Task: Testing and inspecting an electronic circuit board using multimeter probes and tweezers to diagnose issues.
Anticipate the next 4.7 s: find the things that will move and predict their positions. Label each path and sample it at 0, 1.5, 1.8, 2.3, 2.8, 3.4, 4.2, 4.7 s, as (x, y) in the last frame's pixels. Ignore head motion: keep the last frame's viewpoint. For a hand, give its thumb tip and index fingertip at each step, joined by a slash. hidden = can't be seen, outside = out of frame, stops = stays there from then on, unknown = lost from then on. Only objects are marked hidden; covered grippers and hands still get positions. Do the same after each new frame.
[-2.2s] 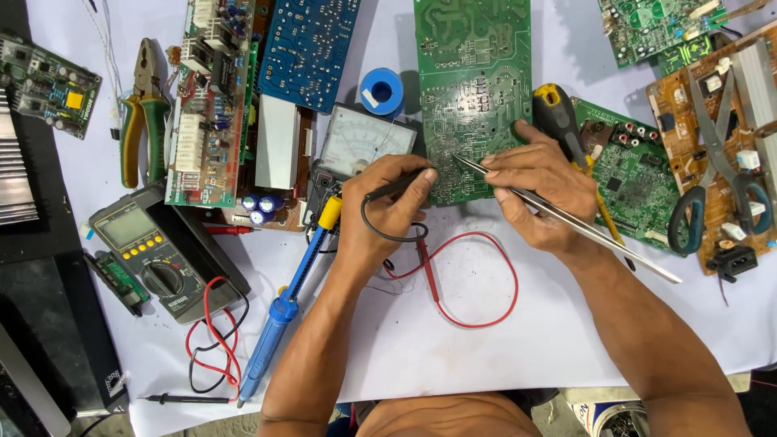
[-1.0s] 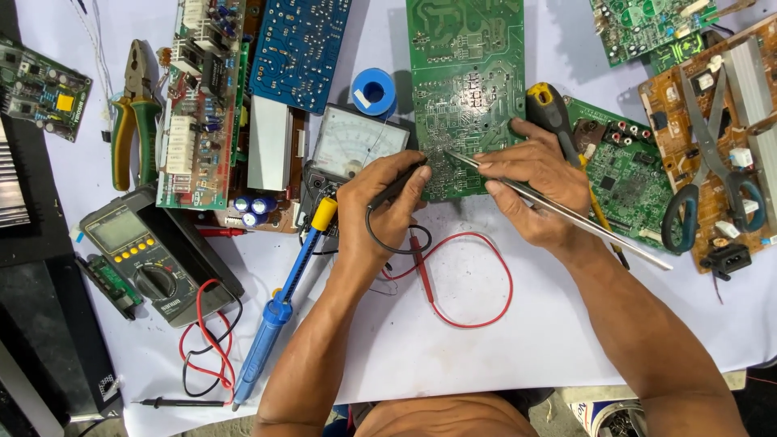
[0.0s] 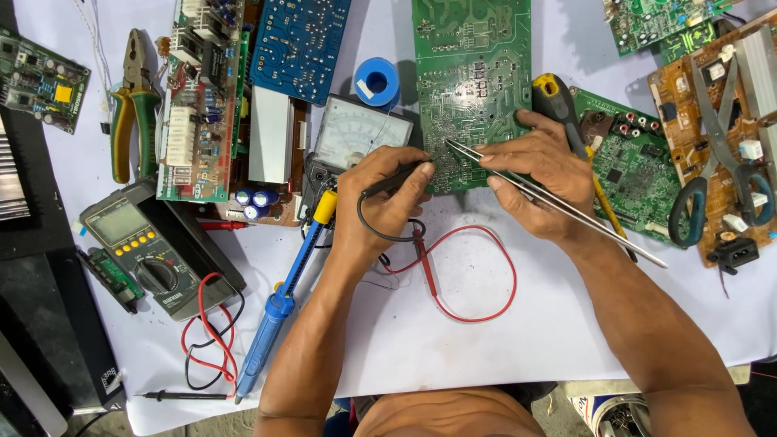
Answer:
left hand: (426, 166)/(426, 156) (439, 173)/(437, 163) stops

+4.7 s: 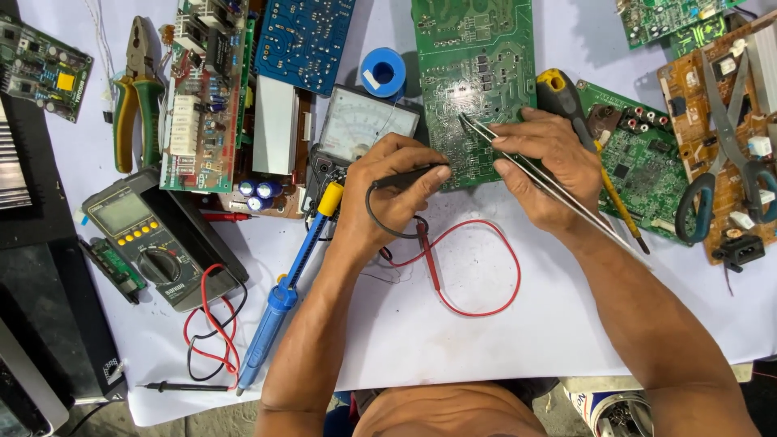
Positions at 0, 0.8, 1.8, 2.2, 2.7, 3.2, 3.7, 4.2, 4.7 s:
long metal tweezers: (556, 192) (550, 184) (565, 196) (567, 195) (567, 241) (575, 232) (572, 230) (568, 226) (558, 227)
right hand: (495, 158)/(494, 145) (491, 159)/(491, 144) (495, 162)/(495, 153) (495, 167)/(495, 159) (494, 208)/(491, 200) (505, 205)/(498, 192) (502, 205)/(495, 192) (498, 201)/(493, 186) (490, 206)/(482, 189)

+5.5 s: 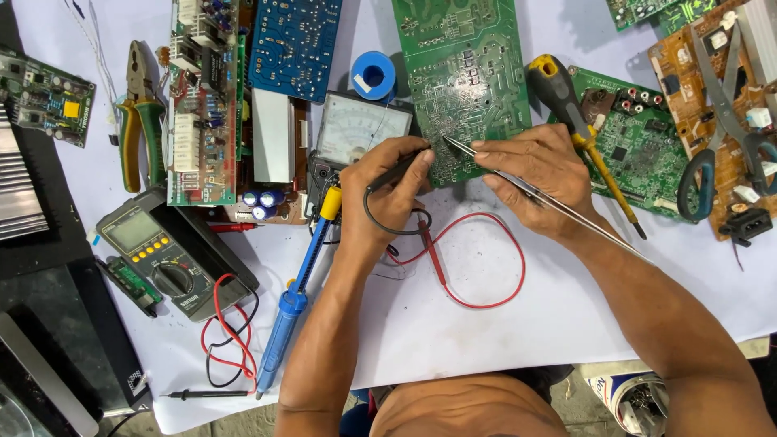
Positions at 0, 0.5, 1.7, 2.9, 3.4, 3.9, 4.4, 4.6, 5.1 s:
long metal tweezers: (550, 200) (550, 191) (554, 206) (549, 189) (553, 189) (537, 190) (548, 194) (527, 213) (534, 203)
black multimeter probe: (392, 174) (392, 172) (390, 170) (388, 169) (393, 168) (393, 172) (412, 186) (417, 194) (412, 189)
left hand: (429, 152)/(426, 141) (424, 149)/(423, 136) (428, 151)/(426, 146) (425, 149)/(423, 143) (428, 149)/(423, 137) (432, 151)/(427, 141) (438, 160)/(431, 151) stops
right hand: (482, 176)/(473, 158) (485, 170)/(476, 152) (490, 189)/(482, 173) (485, 162)/(485, 149) (490, 165)/(487, 150) (483, 168)/(479, 155) (486, 164)/(482, 151) (473, 185)/(470, 170) (480, 173)/(476, 158)

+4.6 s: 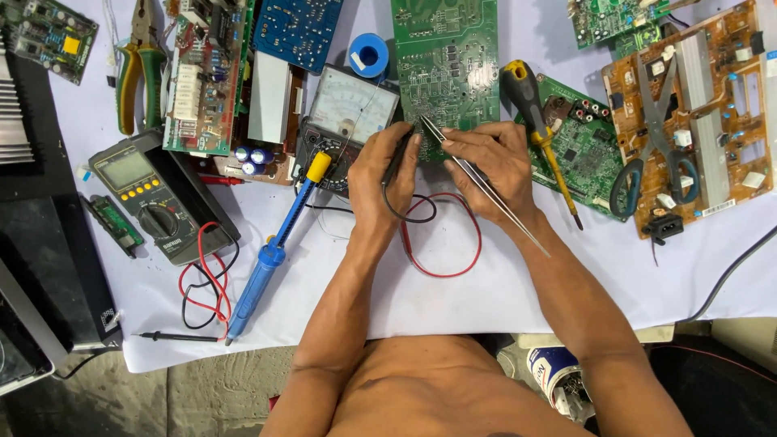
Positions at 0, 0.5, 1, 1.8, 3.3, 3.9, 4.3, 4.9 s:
long metal tweezers: (486, 186) (492, 177) (495, 179) (499, 180) (511, 195) (495, 167) (503, 172) (500, 170)
black multimeter probe: (396, 160) (392, 155) (386, 156) (376, 157) (385, 156) stops
right hand: (444, 158)/(442, 144) (451, 148)/(449, 134) (451, 153)/(449, 137) (452, 153)/(449, 139) (461, 168)/(457, 161) (451, 139)/(452, 121) (451, 144)/(449, 131) (459, 139)/(457, 127)

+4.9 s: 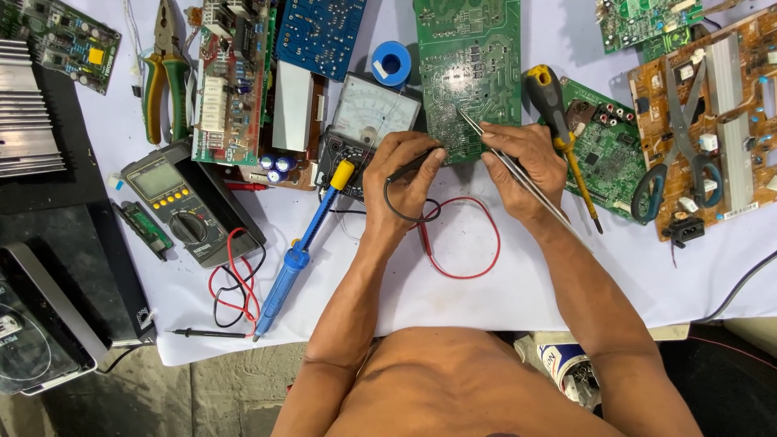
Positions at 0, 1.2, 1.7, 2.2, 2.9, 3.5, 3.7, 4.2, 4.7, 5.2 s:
long metal tweezers: (524, 181) (523, 177) (522, 178) (525, 180) (547, 195) (539, 193) (539, 193) (537, 191) (538, 189) (528, 172)
black multimeter probe: (410, 166) (393, 160) (389, 160) (388, 154) (388, 164) (386, 164) (387, 164) (388, 164) (391, 164) (394, 164)
left hand: (440, 147)/(437, 138) (419, 139)/(418, 132) (417, 136)/(414, 127) (418, 132)/(415, 128) (422, 145)/(423, 142) (421, 146)/(422, 145) (421, 145)/(421, 144) (421, 144)/(421, 143) (420, 144)/(419, 139) (423, 142)/(420, 135)
right hand: (483, 149)/(481, 137) (480, 151)/(481, 133) (472, 158)/(475, 139) (478, 156)/(476, 142) (489, 176)/(486, 168) (483, 175)/(484, 164) (483, 173)/(481, 164) (483, 173)/(482, 162) (484, 167)/(483, 156) (481, 147)/(483, 128)

